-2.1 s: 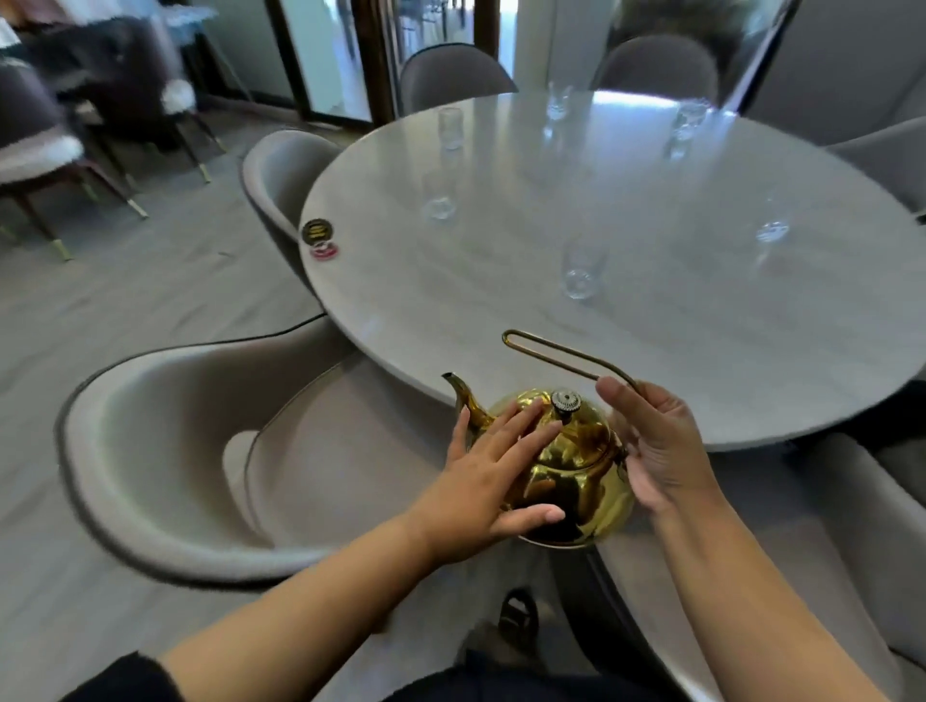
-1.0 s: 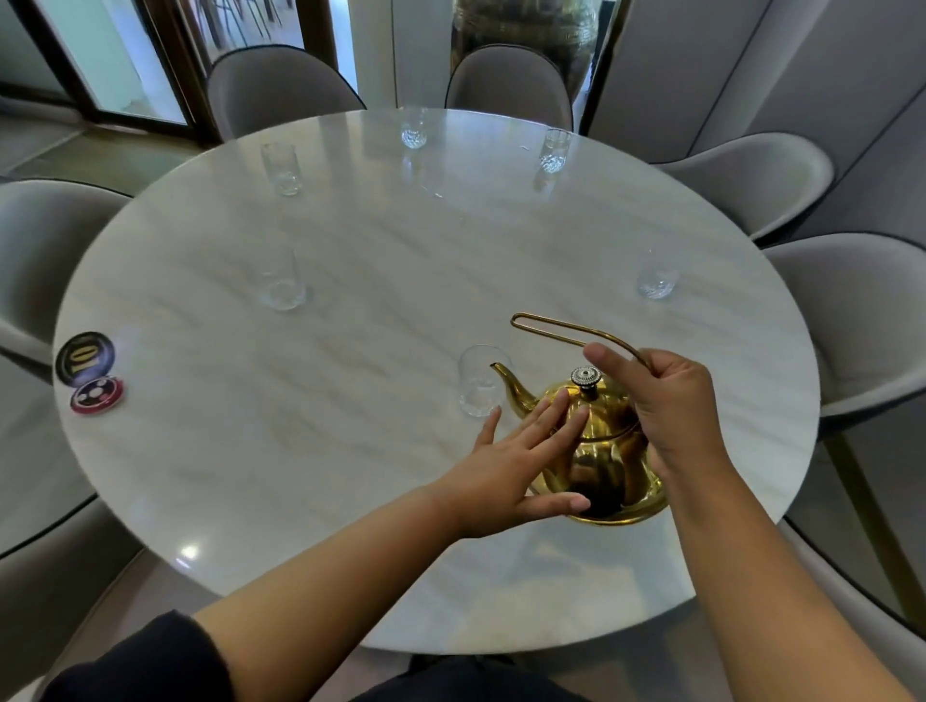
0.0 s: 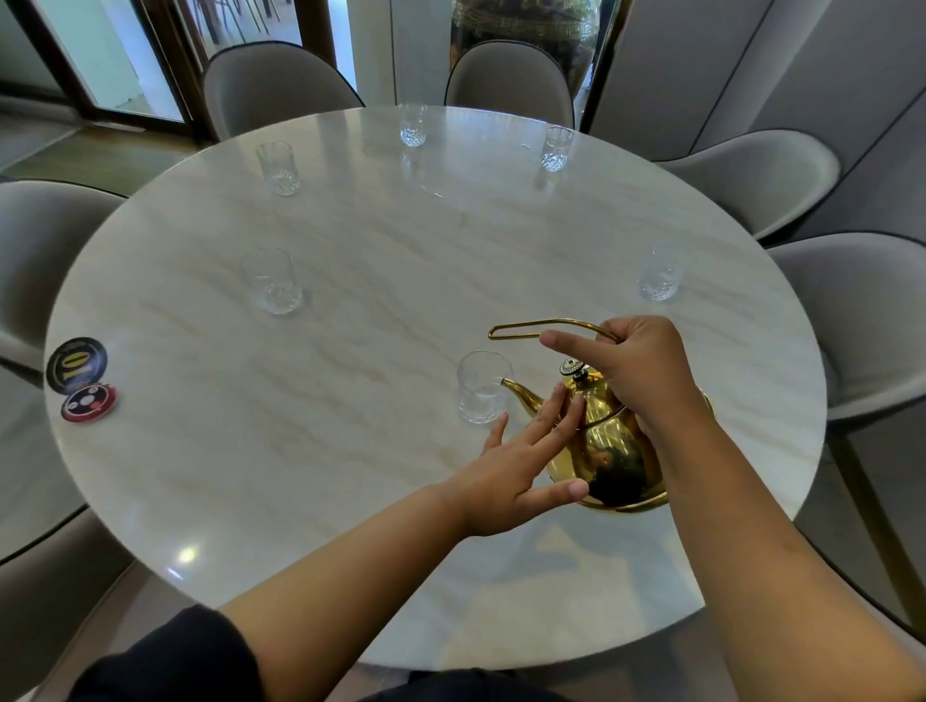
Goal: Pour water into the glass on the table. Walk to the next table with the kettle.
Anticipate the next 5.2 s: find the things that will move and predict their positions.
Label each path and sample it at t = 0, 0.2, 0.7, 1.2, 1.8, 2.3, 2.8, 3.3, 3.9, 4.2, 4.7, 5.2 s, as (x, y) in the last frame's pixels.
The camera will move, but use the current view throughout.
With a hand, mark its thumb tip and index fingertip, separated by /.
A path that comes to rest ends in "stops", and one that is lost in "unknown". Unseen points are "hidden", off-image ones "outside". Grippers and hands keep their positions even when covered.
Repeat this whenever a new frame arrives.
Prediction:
gold metal kettle: (613, 434) (613, 432) (611, 424) (615, 425) (615, 423) (614, 420) (614, 427) (608, 473) (609, 686) outside hidden hidden
left hand: (593, 480)/(583, 392) (592, 478)/(581, 390) (590, 470)/(578, 384) (590, 470)/(577, 385) (592, 470)/(577, 383) (587, 464)/(576, 381) (585, 468)/(579, 387) (595, 511)/(597, 424) outside/(595, 599) outside unknown
right hand: (545, 331)/(611, 361) (538, 331)/(608, 357) (531, 323)/(593, 349) (529, 326)/(595, 348) (529, 323)/(598, 346) (527, 321)/(595, 342) (540, 321)/(601, 350) (630, 376)/(668, 421) (666, 639)/(657, 600) outside unknown

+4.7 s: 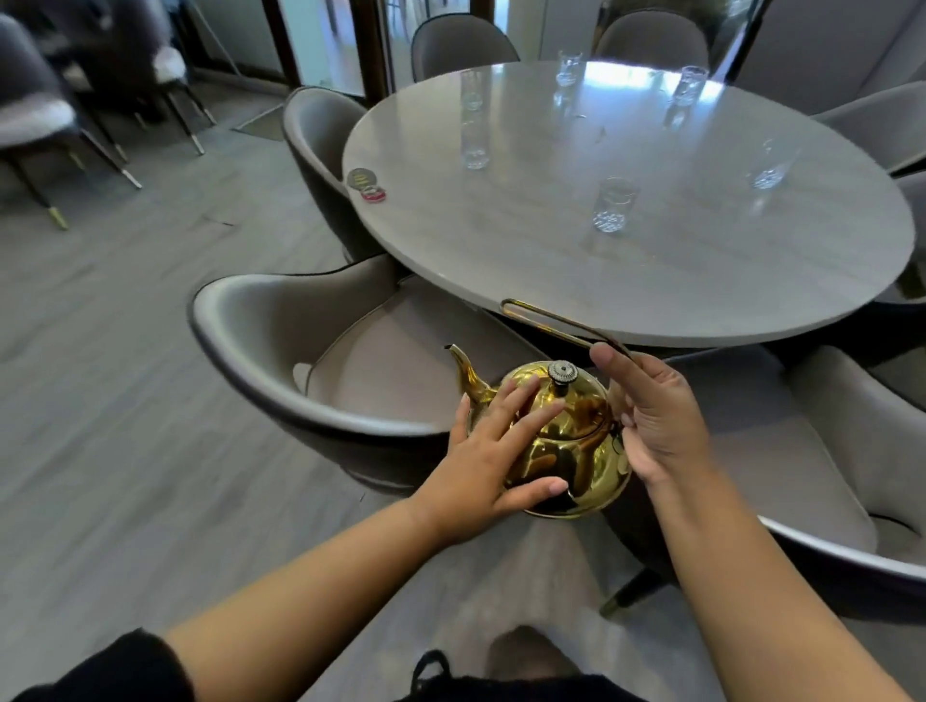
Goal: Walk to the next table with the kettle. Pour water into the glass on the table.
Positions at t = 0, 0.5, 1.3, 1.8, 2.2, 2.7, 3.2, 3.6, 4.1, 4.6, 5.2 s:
gold metal kettle: (556, 436) (459, 589) outside (1, 280) (53, 176) (151, 115) (270, 87) (350, 78) (413, 87) (434, 91) (439, 85)
left hand: (566, 475)/(564, 395) (485, 612)/(453, 519) (58, 504)/(51, 429) (40, 314)/(38, 269) (77, 205)/(83, 173) (158, 143)/(180, 120) (267, 107)/(294, 88) (341, 99)/(372, 80) (402, 109)/(434, 86) (420, 117)/(457, 94) (421, 101)/(460, 87)
right hand: (607, 357)/(610, 369) (459, 505)/(467, 494) outside outside/(12, 230) (35, 119)/(56, 131) (144, 68)/(173, 92) (294, 60)/(271, 56) (380, 58)/(351, 46) (437, 55)/(431, 60) (457, 49)/(451, 64) (456, 39)/(464, 69)

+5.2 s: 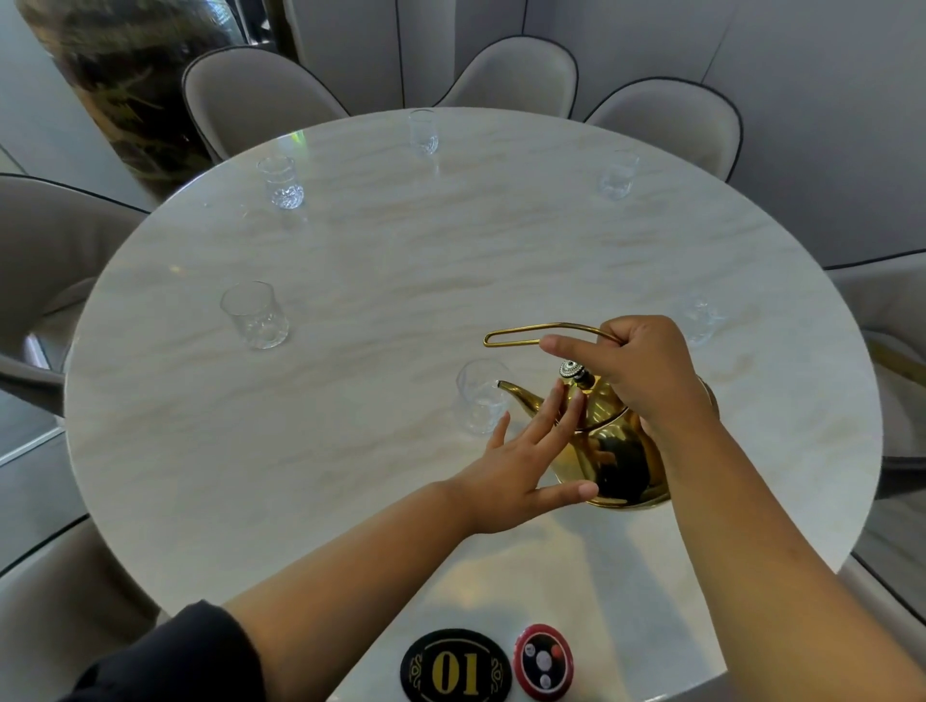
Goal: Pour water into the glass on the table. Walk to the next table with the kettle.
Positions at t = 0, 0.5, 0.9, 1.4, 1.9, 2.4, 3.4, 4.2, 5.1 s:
gold metal kettle: (613, 434) (622, 431) (622, 429) (623, 423) (627, 419) (630, 418) (630, 429) (628, 486) outside
left hand: (598, 486)/(582, 389) (598, 479)/(581, 386) (597, 476)/(579, 384) (599, 471)/(575, 380) (595, 465)/(576, 377) (605, 467)/(579, 376) (606, 469)/(586, 381) (642, 538)/(625, 441) outside
right hand: (543, 334)/(600, 365) (534, 333)/(601, 357) (524, 334)/(597, 351) (517, 331)/(589, 347) (515, 330)/(584, 344) (515, 328)/(584, 344) (539, 328)/(609, 349) (663, 409)/(658, 409) outside

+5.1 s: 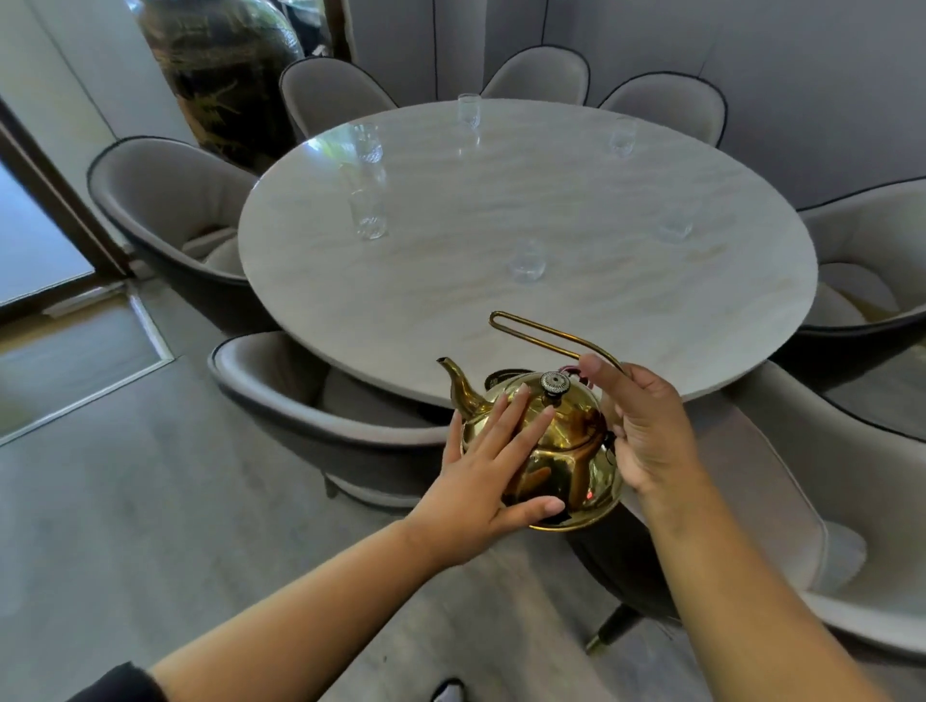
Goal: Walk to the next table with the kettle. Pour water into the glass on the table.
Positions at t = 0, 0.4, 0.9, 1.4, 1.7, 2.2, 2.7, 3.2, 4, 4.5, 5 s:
gold metal kettle: (544, 447) (451, 614) (86, 634) outside outside (82, 195) (172, 165) (274, 180) (320, 158) (318, 148) (321, 147)
left hand: (565, 496)/(554, 403) (494, 657)/(454, 535) (146, 665)/(101, 567) outside (6, 334)/outside (97, 224)/(109, 182) (173, 196)/(206, 165) (265, 202)/(296, 176) (303, 182)/(339, 157) (298, 169)/(336, 147) (302, 168)/(338, 146)
right hand: (580, 358)/(595, 381) (473, 534)/(471, 497) (73, 525)/(124, 529) outside outside (103, 146)/(81, 152) (184, 126)/(171, 133) (292, 139)/(300, 155) (335, 114)/(346, 138) (329, 108)/(342, 124) (332, 110)/(340, 121)

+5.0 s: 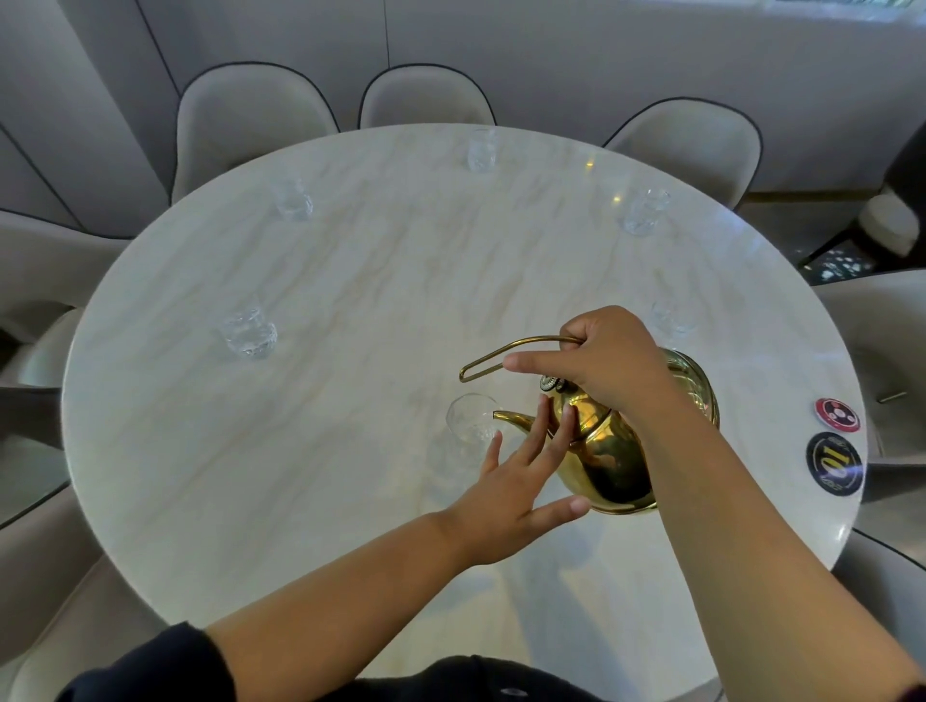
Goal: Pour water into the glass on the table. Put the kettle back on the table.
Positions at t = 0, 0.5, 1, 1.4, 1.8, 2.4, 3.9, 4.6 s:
gold metal kettle: (616, 437) (616, 434) (613, 428) (611, 424) (611, 422) (618, 441) (465, 253) (446, 245)
left hand: (596, 498)/(578, 405) (593, 493)/(576, 403) (591, 488)/(572, 398) (588, 483)/(570, 394) (589, 483)/(569, 393) (601, 496)/(590, 408) (478, 251)/(450, 243) (449, 248)/(428, 237)
right hand: (503, 355)/(578, 366) (498, 352)/(574, 362) (492, 353)/(575, 354) (488, 354)/(571, 351) (484, 354)/(567, 350) (529, 352)/(595, 366) (486, 201)/(495, 230) (456, 205)/(455, 224)

